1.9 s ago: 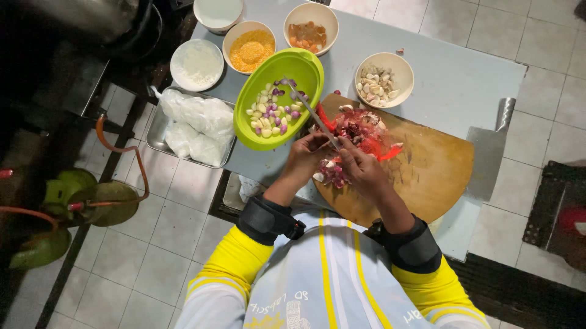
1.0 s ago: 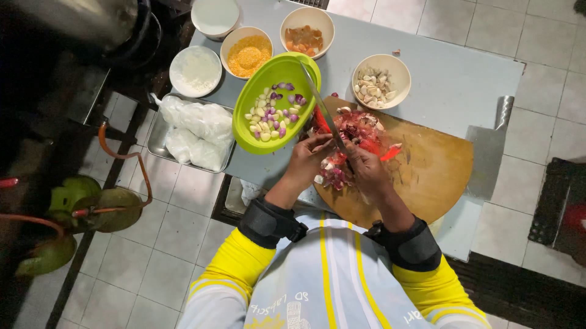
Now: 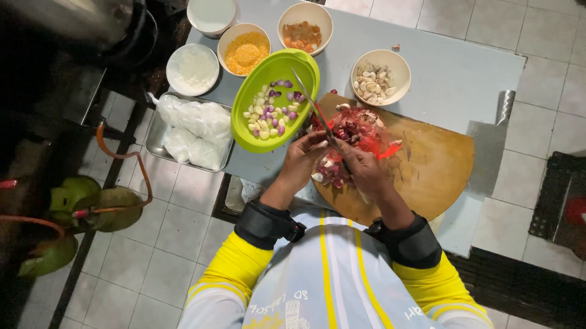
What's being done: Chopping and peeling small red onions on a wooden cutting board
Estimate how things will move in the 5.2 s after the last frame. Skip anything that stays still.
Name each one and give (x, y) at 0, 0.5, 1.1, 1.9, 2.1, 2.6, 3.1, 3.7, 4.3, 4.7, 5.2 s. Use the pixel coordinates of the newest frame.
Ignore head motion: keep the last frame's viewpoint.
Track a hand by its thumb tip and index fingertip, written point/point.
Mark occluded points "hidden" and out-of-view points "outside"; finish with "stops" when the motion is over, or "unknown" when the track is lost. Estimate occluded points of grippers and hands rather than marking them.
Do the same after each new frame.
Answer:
long kitchen knife: (326, 128) (324, 128) (331, 122) (330, 123) (332, 121) (335, 119) (326, 124) (342, 113) (351, 121) (360, 115) (361, 117)
small red onion: (328, 141) (328, 140) (329, 140) (328, 138) (327, 138) (325, 138) (328, 138) (319, 137) (270, 118) hidden hidden
left hand: (324, 145)/(328, 133) (326, 144)/(325, 135) (325, 145)/(330, 135) (324, 141)/(328, 132) (330, 146)/(333, 134) (321, 141)/(329, 130) (329, 146)/(331, 138) (316, 136)/(318, 135) (280, 118)/(272, 111) (323, 145)/(323, 142) (320, 145)/(323, 136)
right hand: (345, 148)/(330, 141) (345, 151)/(336, 137) (348, 143)/(338, 137) (349, 145)/(331, 148) (350, 142)/(335, 143) (351, 143)/(340, 138) (346, 148)/(334, 139) (356, 141)/(342, 137) (362, 140)/(350, 148) (370, 139)/(362, 155) (371, 141)/(358, 150)

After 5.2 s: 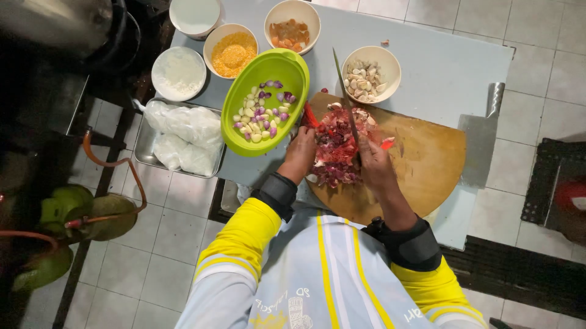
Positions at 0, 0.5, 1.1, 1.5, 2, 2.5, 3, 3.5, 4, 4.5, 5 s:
long kitchen knife: (351, 115) (349, 116) (351, 116) (351, 116) (348, 117) (343, 120) (316, 127) (319, 126) (311, 129) (338, 112) (316, 127)
left hand: (311, 144)/(314, 134) (314, 139)/(313, 125) (319, 142)/(323, 133) (317, 133)/(310, 132) (324, 144)/(325, 136) (323, 136)/(325, 136) (324, 144)/(326, 141) (327, 143)/(326, 140) (324, 141)/(330, 134) (318, 142)/(323, 133) (321, 139)/(324, 134)
right hand: (362, 138)/(350, 148) (360, 140)/(348, 148) (363, 139)/(349, 145) (362, 138)/(350, 147) (360, 141)/(346, 142) (356, 142)/(343, 146) (338, 153)/(334, 138) (337, 149)/(333, 137) (332, 152)/(331, 132) (352, 135)/(341, 129) (338, 149)/(328, 134)

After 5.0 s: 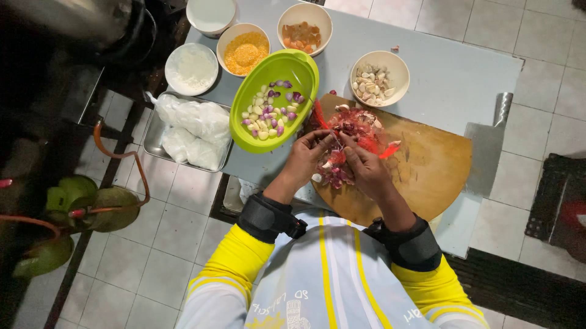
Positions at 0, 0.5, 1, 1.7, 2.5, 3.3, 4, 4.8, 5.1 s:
long kitchen knife: (327, 127) (329, 123) (327, 126) (341, 119) (343, 116) (335, 121) (322, 130) (324, 127) (340, 119)
right hand: (347, 150)/(339, 135) (348, 146)/(335, 138) (349, 151)/(338, 138) (358, 144)/(346, 158) (362, 141)/(354, 167) (355, 146)/(340, 139) (340, 153)/(340, 135) (342, 150)/(340, 136) (358, 142)/(349, 165)

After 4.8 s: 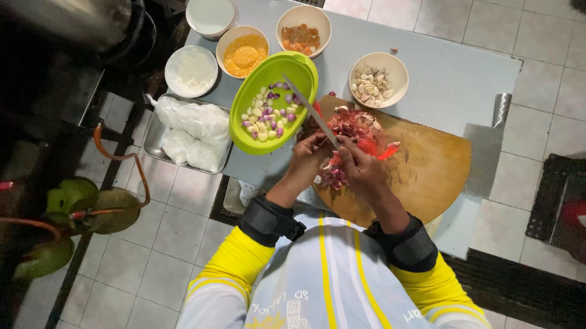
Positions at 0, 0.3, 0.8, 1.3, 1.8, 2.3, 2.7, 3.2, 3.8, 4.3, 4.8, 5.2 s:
long kitchen knife: (323, 127) (340, 119) (343, 118) (347, 117) (321, 130) (339, 120) (323, 129) (335, 120) (324, 127) (332, 122) (319, 128) (316, 132)
right hand: (341, 150)/(339, 136) (358, 142)/(349, 165) (360, 140)/(344, 153) (361, 140)/(350, 155) (341, 155)/(338, 136) (354, 145)/(344, 135) (342, 153)/(336, 137) (352, 147)/(341, 133) (344, 148)/(333, 140) (349, 146)/(333, 146) (341, 155)/(337, 136) (337, 157)/(335, 142)

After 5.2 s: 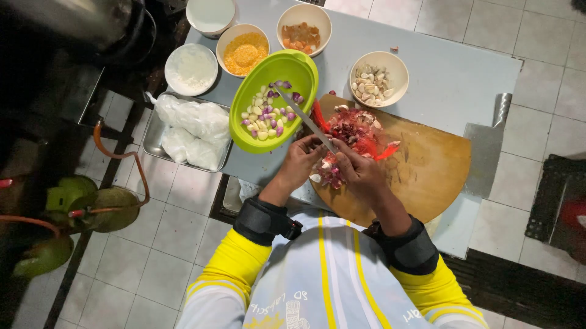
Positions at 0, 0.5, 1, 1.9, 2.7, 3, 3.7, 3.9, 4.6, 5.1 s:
long kitchen knife: (317, 131) (324, 129) (332, 124) (327, 123) (323, 128) (326, 128) (339, 117) (336, 118) (327, 122) (326, 126)
small red onion: (326, 146) (328, 139) (329, 140) (320, 132) (328, 141) stops
left hand: (324, 145)/(329, 140) (323, 142)/(328, 137) (326, 144)/(332, 139) (317, 133)/(318, 125) (329, 143)/(331, 138) (329, 145)/(331, 138) (328, 137)/(335, 131) (330, 139)/(336, 136) (322, 136)/(329, 136) (323, 138)/(330, 139)
right hand: (338, 156)/(335, 141) (344, 152)/(342, 136) (347, 146)/(343, 136) (345, 150)/(339, 136) (344, 155)/(336, 138) (345, 152)/(333, 139) (356, 143)/(336, 152) (355, 145)/(337, 152) (346, 149)/(337, 135) (344, 150)/(333, 138)

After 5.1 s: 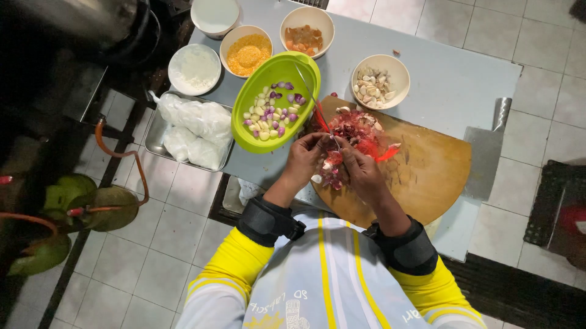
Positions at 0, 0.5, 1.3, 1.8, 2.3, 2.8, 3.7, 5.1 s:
long kitchen knife: (328, 127) (333, 121) (351, 115) (326, 128) (339, 119) (325, 129) (339, 118) (323, 129)
right hand: (345, 151)/(334, 139) (350, 146)/(333, 151) (361, 139)/(344, 140) (345, 153)/(336, 138) (356, 146)/(341, 160) (343, 153)/(336, 141) (355, 144)/(338, 157) (344, 156)/(334, 144)

